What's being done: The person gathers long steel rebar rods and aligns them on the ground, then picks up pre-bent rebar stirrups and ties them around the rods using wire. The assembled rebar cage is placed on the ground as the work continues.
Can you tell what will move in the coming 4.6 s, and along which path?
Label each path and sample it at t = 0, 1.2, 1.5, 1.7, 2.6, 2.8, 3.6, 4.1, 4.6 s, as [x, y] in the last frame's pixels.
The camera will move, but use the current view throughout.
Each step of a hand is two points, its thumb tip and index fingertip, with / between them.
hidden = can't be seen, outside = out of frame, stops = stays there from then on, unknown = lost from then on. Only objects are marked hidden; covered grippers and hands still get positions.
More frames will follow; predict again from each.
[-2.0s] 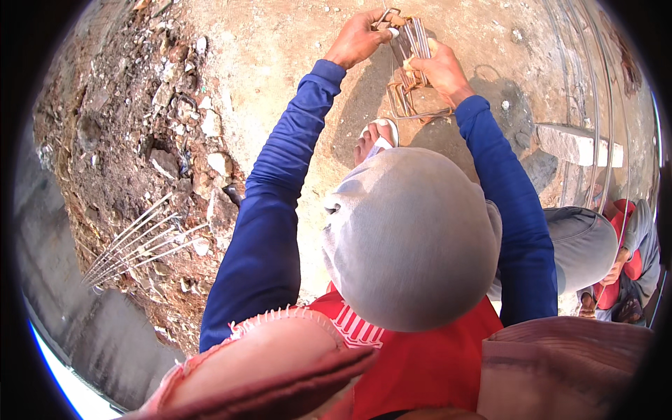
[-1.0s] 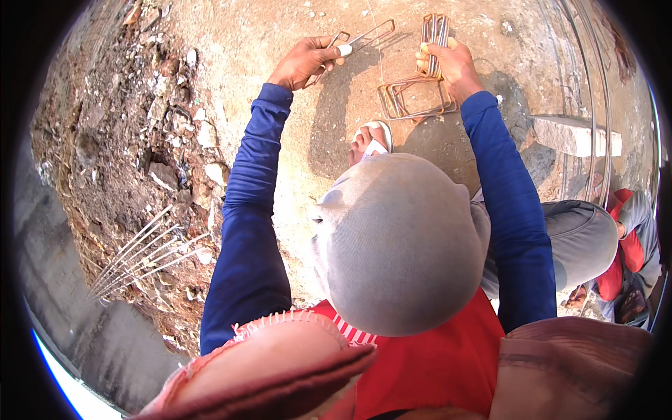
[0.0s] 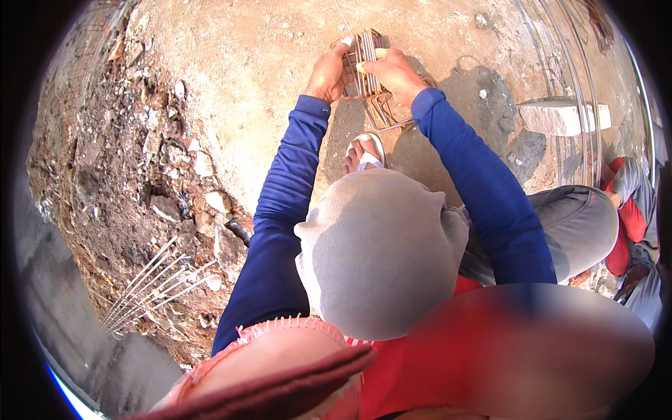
stack of rusty rebar stirrups: [363, 65] [332, 85] [338, 96] [355, 105] [429, 86] [425, 85] [430, 90] [429, 91] [443, 97]
small bunch of rebar stirrups: [393, 109] [393, 109] [393, 109] [414, 118] [474, 97] [466, 95] [465, 101] hidden hidden
left hand: [346, 45]/[361, 47] [320, 66]/[342, 63] [329, 77]/[351, 74] [347, 85]/[367, 84] [448, 92]/[449, 85] [441, 92]/[442, 84] [443, 90]/[445, 85] [440, 92]/[439, 84] [447, 87]/[451, 90]
right hand: [364, 66]/[365, 68] [414, 82]/[409, 72] [405, 91]/[402, 87] [416, 104]/[416, 100] [462, 98]/[453, 101] [452, 93]/[447, 97] [451, 92]/[446, 96] [447, 95]/[447, 98] [451, 100]/[442, 98]

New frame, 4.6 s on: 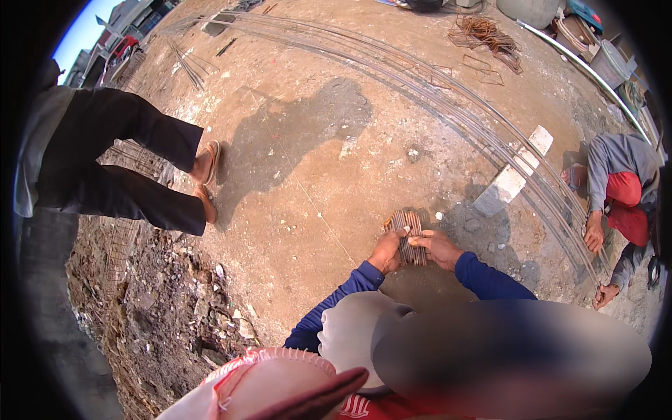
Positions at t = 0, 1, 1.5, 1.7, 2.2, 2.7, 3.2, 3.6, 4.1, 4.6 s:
stack of rusty rebar stirrups: [407, 237] [552, 263] [568, 311] [571, 321] [577, 322] [592, 307] [598, 286] [595, 281] [592, 267] [582, 246]
bundle of long steel rebar rods: [452, 105] [452, 105] [452, 105] [452, 105] [466, 142] [472, 146] [469, 143] [467, 144] [466, 146] [464, 140]
left hand: [407, 228]/[414, 227] [565, 261]/[559, 271] [544, 242]/[546, 254] [515, 200]/[530, 206] [519, 169]/[545, 168] [521, 169]/[547, 168] [521, 171]/[546, 169] [520, 172]/[547, 169] [520, 172]/[545, 170] [531, 206]/[541, 210]
right hand: [411, 238]/[407, 238] [552, 264]/[547, 253] [574, 314]/[570, 309] [578, 322]/[574, 319] [587, 323]/[583, 321] [601, 304]/[597, 302] [606, 280]/[602, 279] [603, 275]/[598, 274] [597, 261]/[593, 259] [586, 240]/[583, 239]

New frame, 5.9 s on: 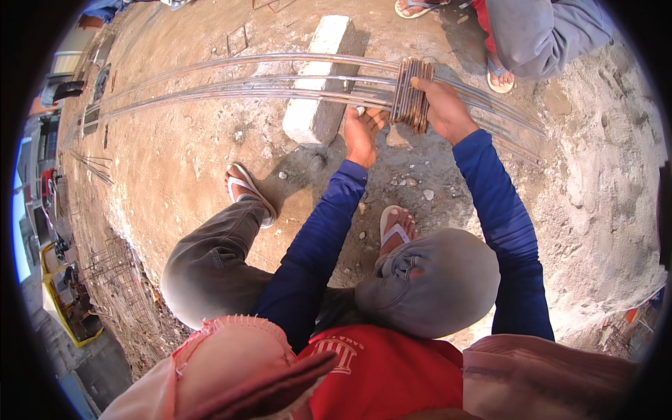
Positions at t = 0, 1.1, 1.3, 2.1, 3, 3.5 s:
stack of rusty rebar stirrups: [412, 96] [414, 95] [417, 83] [407, 88] [285, 68] [229, 79]
bundle of long steel rebar rods: [273, 77] [277, 76] [269, 76] [266, 79] [258, 79] [254, 79]
left hand: [353, 110]/[374, 104] [403, 116]/[382, 107] [434, 109]/[395, 80] [416, 96]/[379, 68] [274, 69]/[246, 59] [222, 77]/[201, 76]
right hand: [415, 78]/[407, 83] [517, 117]/[502, 85] stops

